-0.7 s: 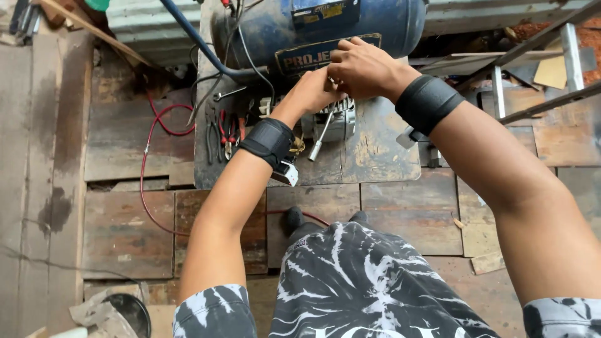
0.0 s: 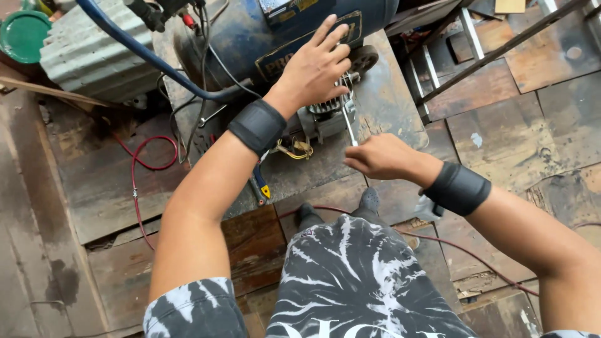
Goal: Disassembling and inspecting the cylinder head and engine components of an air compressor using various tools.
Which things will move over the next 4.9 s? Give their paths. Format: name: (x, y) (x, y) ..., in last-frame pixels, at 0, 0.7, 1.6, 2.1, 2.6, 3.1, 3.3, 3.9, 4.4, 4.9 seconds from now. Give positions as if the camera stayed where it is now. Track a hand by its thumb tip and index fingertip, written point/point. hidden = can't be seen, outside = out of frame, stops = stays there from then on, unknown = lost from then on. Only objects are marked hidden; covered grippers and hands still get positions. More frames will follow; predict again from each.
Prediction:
metal T-handle socket wrench: (347, 120) (342, 112) (343, 107) (367, 113) (345, 114) (359, 109) (378, 112) (386, 137) stops
left hand: (346, 94)/(341, 65) (336, 153)/(325, 140) (352, 86)/(348, 85) (345, 95)/(326, 49) (343, 139)/(343, 137) (337, 137)/(332, 140) (312, 128)/(308, 128) (326, 127)/(321, 128) (323, 120)/(323, 124) (322, 123)/(317, 123)
right hand: (347, 162)/(358, 159) (367, 85)/(363, 91) (358, 147)/(343, 135) (391, 128)/(383, 119) (351, 88)/(349, 86) (352, 118)/(355, 118) (370, 118)/(375, 118) (384, 141)/(387, 140) stops

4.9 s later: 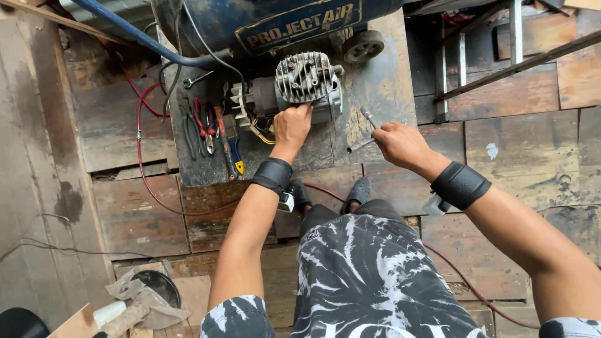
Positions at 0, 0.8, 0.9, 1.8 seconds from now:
metal T-handle socket wrench: (376, 134) (363, 121) (363, 113) (343, 109)
left hand: (312, 107)/(308, 106) (309, 108)/(310, 106) (308, 106)/(308, 105) (319, 76)/(336, 56)
right hand: (375, 141)/(378, 140) (352, 122)/(357, 120) (351, 114)/(358, 114) (340, 110)/(336, 109)

